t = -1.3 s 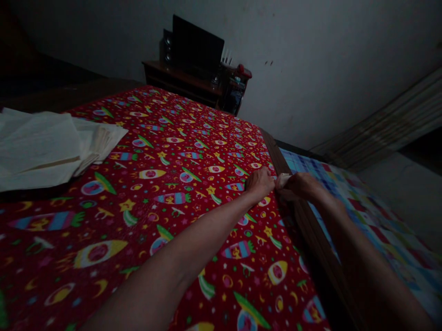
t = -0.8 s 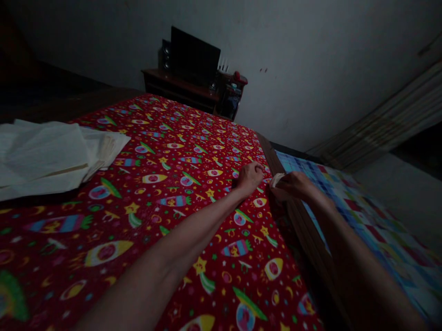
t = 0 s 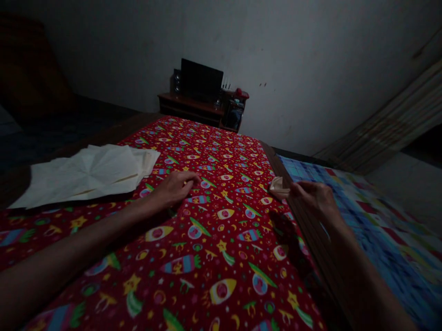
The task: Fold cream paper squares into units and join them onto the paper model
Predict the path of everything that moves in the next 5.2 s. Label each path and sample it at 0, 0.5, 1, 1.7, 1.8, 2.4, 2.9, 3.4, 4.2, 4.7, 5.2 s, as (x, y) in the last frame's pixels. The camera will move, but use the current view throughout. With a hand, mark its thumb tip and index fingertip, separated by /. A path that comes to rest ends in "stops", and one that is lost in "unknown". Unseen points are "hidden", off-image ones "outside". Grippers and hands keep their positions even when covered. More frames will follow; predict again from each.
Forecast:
cream paper square: hidden hidden hidden hidden (104, 163) (110, 168) (113, 169) (116, 171) (158, 170) (209, 243) (202, 238)
left hand: (191, 182)/(199, 184) (138, 191)/(147, 178) (135, 196)/(146, 188) (124, 188)/(128, 179) (114, 182)/(116, 175) (122, 176)/(111, 165) (121, 176)/(113, 166) (115, 174)/(111, 167) (147, 190)/(159, 189) (188, 255)/(201, 261) (177, 247)/(191, 244)
right hand: (291, 184)/(288, 191) (282, 197)/(280, 188) (283, 193)/(280, 194) (256, 213)/(253, 211) (252, 219)/(248, 216) (252, 219)/(249, 214) (252, 219)/(249, 214) (252, 219)/(249, 214) (252, 218)/(248, 213) (236, 245)/(227, 235) (233, 257)/(219, 237)

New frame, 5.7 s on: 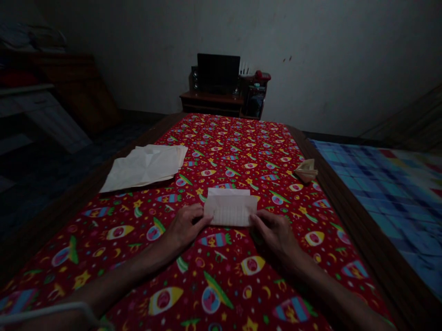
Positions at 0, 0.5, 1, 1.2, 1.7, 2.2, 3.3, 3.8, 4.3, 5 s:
left hand: (211, 215)/(208, 225) (217, 231)/(215, 226) (211, 215)/(205, 226) (205, 208)/(198, 217) (229, 237)/(235, 215) (228, 236)/(235, 217) (217, 239)/(228, 225) (196, 238)/(206, 227) (213, 230)/(219, 209) (232, 215)/(233, 214)
right hand: (253, 217)/(252, 225) (257, 220)/(255, 223) (247, 207)/(249, 212) (244, 204)/(247, 208) (244, 204)/(247, 208) (244, 204)/(246, 207) (240, 252)/(235, 221) (250, 234)/(243, 220) (226, 232)/(219, 220) (254, 220)/(249, 219)

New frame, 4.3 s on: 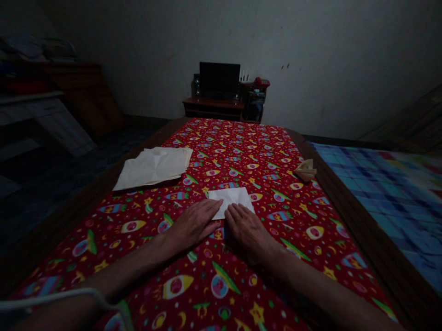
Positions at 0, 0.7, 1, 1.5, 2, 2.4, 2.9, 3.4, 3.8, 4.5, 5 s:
cream paper square: (231, 200) (242, 206) (243, 228) (244, 206) (244, 203) (243, 198) (241, 197) (246, 197) (243, 194) (243, 192) (242, 196)
left hand: (219, 225)/(225, 205) (238, 209)/(239, 208) (245, 193)/(246, 188) (243, 230)/(248, 208) (239, 218)/(244, 215) (233, 205)/(230, 206) (232, 193)/(230, 181) (241, 200)/(245, 192) (251, 218)/(258, 201) (247, 219)/(252, 206) (233, 217)/(239, 203)
right hand: (231, 227)/(224, 216) (258, 215)/(253, 214) (259, 209)/(259, 220) (254, 197)/(258, 211) (261, 224)/(254, 214) (259, 206)/(259, 214) (258, 199)/(260, 207) (258, 198)/(260, 205) (258, 197)/(259, 206) (245, 225)/(244, 200) (250, 224)/(249, 204)

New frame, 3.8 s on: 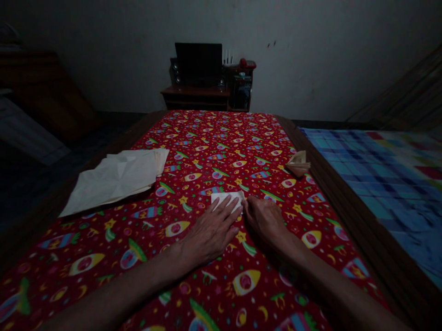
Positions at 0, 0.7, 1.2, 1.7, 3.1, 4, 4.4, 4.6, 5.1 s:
cream paper square: (229, 200) (228, 199) (227, 204) (228, 204) (232, 219) (235, 217) stops
left hand: (238, 231)/(245, 209) (233, 232)/(239, 214) (217, 233)/(223, 213) (215, 230)/(221, 211) (218, 247)/(224, 244) (222, 229)/(216, 234) (221, 228)/(221, 220) (223, 238)/(232, 229) (211, 255)/(229, 237)
right hand: (246, 202)/(248, 211) (231, 240)/(228, 210) (237, 238)/(236, 212) (247, 217)/(242, 211) (245, 244)/(238, 240) (241, 236)/(244, 241) (241, 241)/(236, 238) (242, 246)/(233, 237) (249, 252)/(239, 244)

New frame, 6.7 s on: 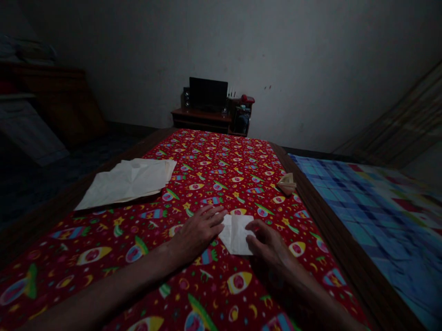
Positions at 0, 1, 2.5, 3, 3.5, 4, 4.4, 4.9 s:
cream paper square: (237, 234) (233, 226) (229, 226) (228, 226) (228, 225) (228, 225) (228, 225) (226, 221)
left hand: (219, 232)/(225, 229) (224, 250)/(233, 234) (219, 246)/(230, 236) (217, 267)/(229, 248) (219, 266)/(229, 248) (218, 267)/(231, 249) (220, 267)/(231, 248) (221, 268)/(228, 251)
right hand: (249, 235)/(247, 230) (250, 259)/(236, 244) (237, 235)/(241, 242) (237, 236)/(240, 242) (237, 235)/(240, 241) (237, 235)/(241, 241) (238, 235)/(241, 242) (235, 252)/(225, 239)

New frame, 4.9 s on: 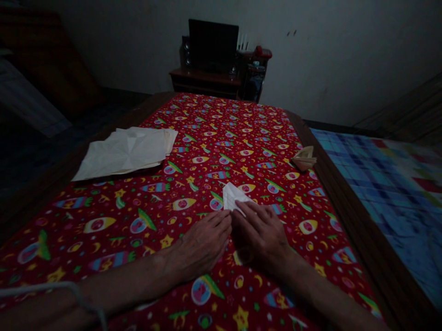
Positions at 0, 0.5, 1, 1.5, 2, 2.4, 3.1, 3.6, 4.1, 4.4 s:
cream paper square: (233, 197) (239, 206) (239, 203) (241, 209) (239, 207) (237, 207) (231, 211) stops
left hand: (228, 242)/(234, 226) (223, 238)/(229, 229) (227, 230)/(239, 220) (235, 214)/(242, 202) (230, 207)/(244, 184) (229, 191)/(234, 190) (224, 193)/(228, 191) (227, 209)/(226, 196) (223, 204)/(223, 205) (223, 207)/(220, 210)
right hand: (242, 228)/(232, 215) (257, 247)/(251, 223) (244, 243)/(237, 223) (248, 221)/(253, 220) (251, 218)/(259, 210) (253, 202)/(255, 204) (245, 214)/(244, 194) (245, 210)/(245, 208) (248, 213)/(246, 215) (250, 216)/(246, 217)

